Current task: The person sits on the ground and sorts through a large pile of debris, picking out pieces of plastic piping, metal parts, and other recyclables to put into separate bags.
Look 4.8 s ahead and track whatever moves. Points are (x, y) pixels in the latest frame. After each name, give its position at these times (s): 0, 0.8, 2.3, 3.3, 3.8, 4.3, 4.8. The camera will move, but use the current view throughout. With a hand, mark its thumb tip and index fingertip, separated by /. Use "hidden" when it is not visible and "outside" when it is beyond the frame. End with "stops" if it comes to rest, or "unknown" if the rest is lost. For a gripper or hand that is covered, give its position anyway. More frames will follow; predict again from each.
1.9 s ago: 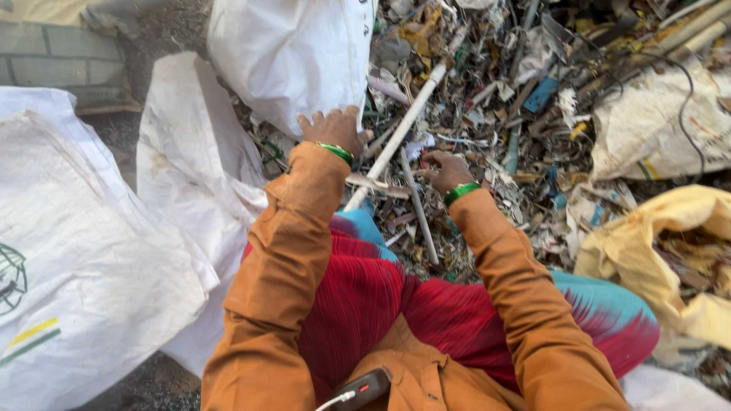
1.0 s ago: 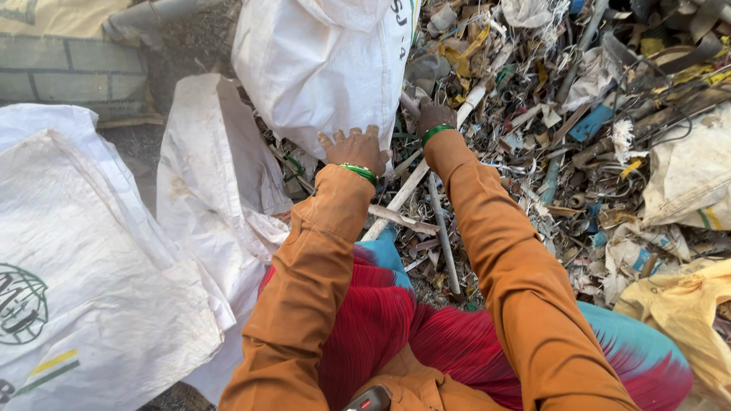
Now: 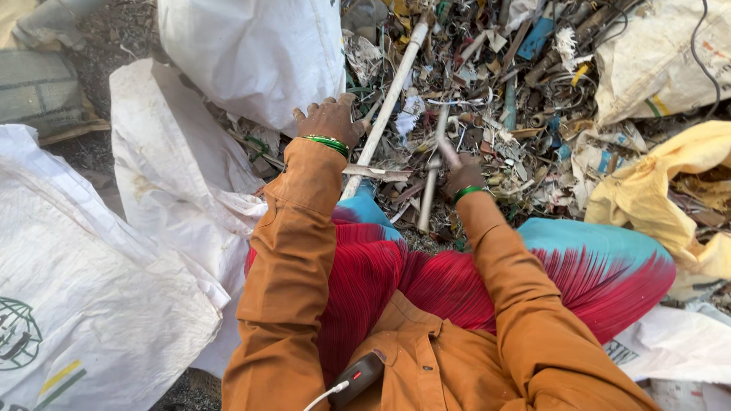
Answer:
short white plastic pipe: (432, 171) (432, 171) (479, 206) (419, 179) (406, 70) (416, 79) (435, 95)
pale pink plastic piece: (448, 151) (417, 181) (494, 217) (472, 168) (467, 113) (514, 86) (481, 121)
brown flat stick: hidden hidden (507, 113) (507, 113) (507, 113) (474, 144) (432, 184)
left hand: (364, 126)/(348, 102) (381, 146)/(367, 122) (391, 165)/(383, 141) (412, 164)/(413, 160) (410, 85)/(420, 97) (420, 104)/(424, 114) (445, 120)/(437, 131)
right hand: (453, 183)/(457, 168) (405, 184)/(412, 176) (469, 232)/(490, 215) (436, 178)/(422, 169) (454, 143)/(457, 129) (497, 114)/(500, 107) (448, 137)/(434, 131)

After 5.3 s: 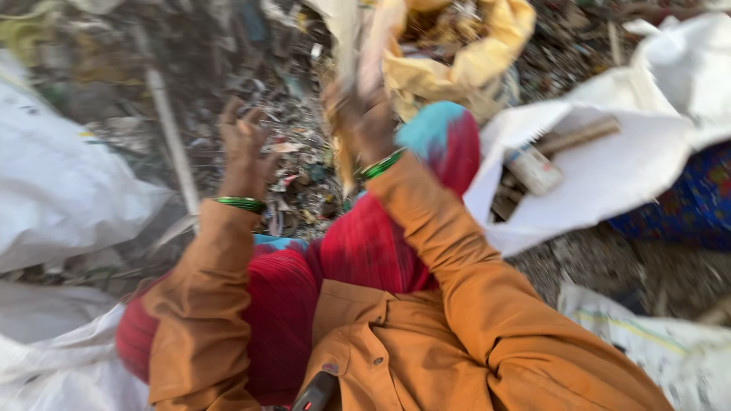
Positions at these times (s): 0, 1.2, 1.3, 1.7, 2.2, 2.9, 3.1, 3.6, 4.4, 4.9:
short white plastic pipe: (346, 46) (466, 45) (383, 74) (326, 163) (359, 136) (374, 163) (332, 134) (345, 125) (304, 110) (306, 176)
left hand: (248, 125)/(233, 106) (240, 177)/(215, 161) (235, 182)/(211, 172) (235, 184)/(211, 174) (221, 186)/(201, 176) (215, 186)/(208, 173) (214, 184)/(204, 178) (212, 190)/(208, 186) (214, 193)/(204, 189) (205, 191)/(201, 186)
right hand: (344, 97)/(355, 52) (445, 49)/(454, 45) (365, 74)/(371, 69) (319, 155)/(320, 154) (352, 135)/(350, 135) (364, 146)/(375, 150) (321, 138)/(324, 143) (333, 127)/(339, 130) (303, 100)/(301, 103) (312, 178)/(307, 175)

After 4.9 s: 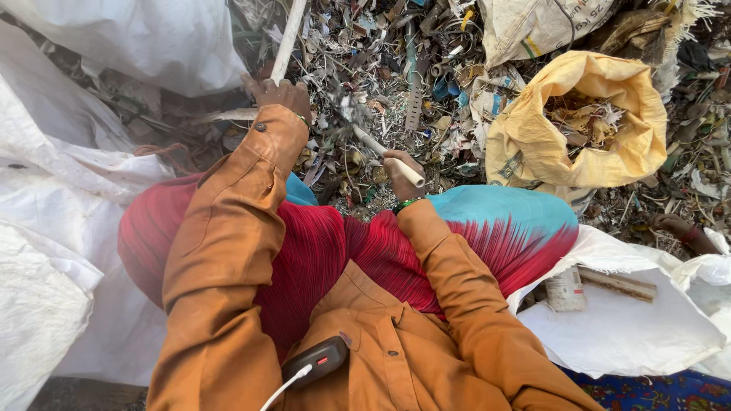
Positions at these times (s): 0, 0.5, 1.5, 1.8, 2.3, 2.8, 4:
short white plastic pipe: (386, 155) (437, 147) (401, 153) (397, 149) (397, 165) (418, 171) (453, 124)
left hand: (297, 101)/(295, 93) (292, 102)/(291, 94) (297, 106)/(296, 100) (301, 107)/(300, 98) (303, 108)/(301, 102) (301, 107)/(300, 99) (298, 123)/(290, 109)
right hand: (390, 161)/(387, 155) (449, 156)/(432, 152) (417, 181)/(416, 164) (419, 187)/(417, 169) (407, 194)/(413, 183) (425, 191)/(427, 186) (447, 152)/(451, 151)

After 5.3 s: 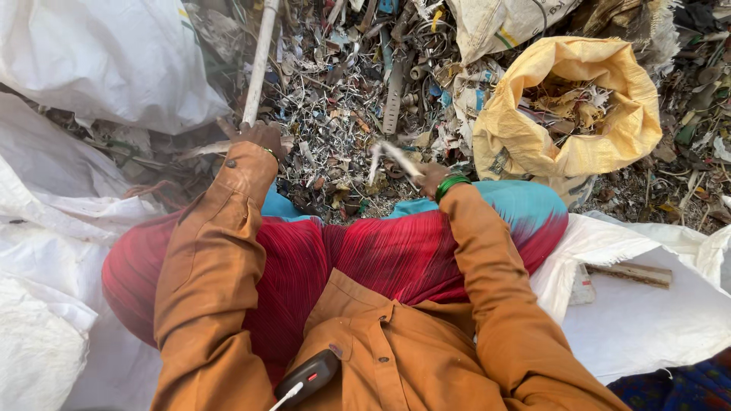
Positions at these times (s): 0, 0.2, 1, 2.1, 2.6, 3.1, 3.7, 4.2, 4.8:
short white plastic pipe: (400, 160) (406, 116) (379, 120) stops
small beige scrap: hidden (407, 156) (392, 165) (343, 125) (357, 122) (373, 118) (363, 139) (377, 165) hidden
left hand: (287, 147)/(274, 134) (288, 150)/(277, 135) (328, 153)/(327, 139) (353, 131)/(346, 118) (332, 119)/(329, 103) (356, 108)/(362, 111) (355, 132)/(351, 111) (357, 129)/(357, 132) (387, 105)/(384, 102)
right hand: (419, 178)/(417, 169) (423, 154)/(428, 127) (399, 168)/(413, 155) (414, 146)/(414, 144) (443, 93)/(430, 101) (377, 109)/(372, 91) (418, 109)/(405, 111) (382, 142)/(379, 140) (602, 210)/(604, 201)

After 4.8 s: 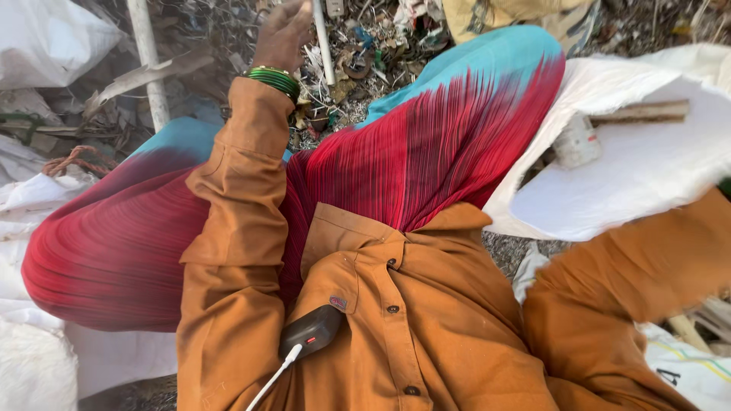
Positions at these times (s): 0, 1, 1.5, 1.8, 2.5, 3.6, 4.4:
flat grey plastic strip: hidden hidden (248, 39) (248, 39) (283, 78) (320, 42) (286, 89)
left hand: (305, 13)/(304, 9) (243, 92)/(212, 69) (271, 88)/(260, 72) (239, 82)/(220, 50) (271, 119)/(268, 113) (263, 107)/(247, 85) (221, 74)/(225, 64)
right hand: (579, 88)/(581, 75) (251, 81)/(227, 52) (296, 36)/(279, 29) (269, 100)/(254, 95) (307, 77)/(308, 69) (336, 60)/(334, 53) (321, 84)/(318, 73)

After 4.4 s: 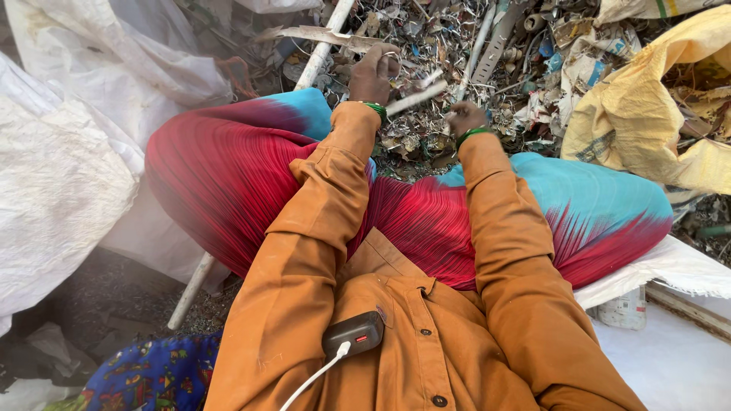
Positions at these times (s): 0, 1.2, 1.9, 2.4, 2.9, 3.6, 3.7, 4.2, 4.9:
flat grey plastic strip: (416, 98) hidden (414, 103) (416, 103) (418, 104) (415, 73) (453, 52) hidden hidden
thin white plastic strip: hidden (452, 86) (452, 86) (452, 86) (452, 86) (452, 86) (452, 86) (452, 86) outside
left hand: (386, 58)/(394, 52) (318, 58)/(316, 45) (339, 75)/(341, 67) (351, 85)/(355, 78) (362, 104)/(362, 94) (342, 120)/(339, 107) (342, 119)/(340, 104) (362, 100)/(357, 89) (390, 106)/(388, 102)
right hand: (447, 112)/(450, 102) (389, 108)/(387, 103) (419, 126)/(420, 116) (452, 109)/(452, 104) (424, 118)/(432, 112) (426, 87)/(421, 74) (458, 66)/(455, 43) (464, 81)/(460, 78) (459, 126)/(461, 129)

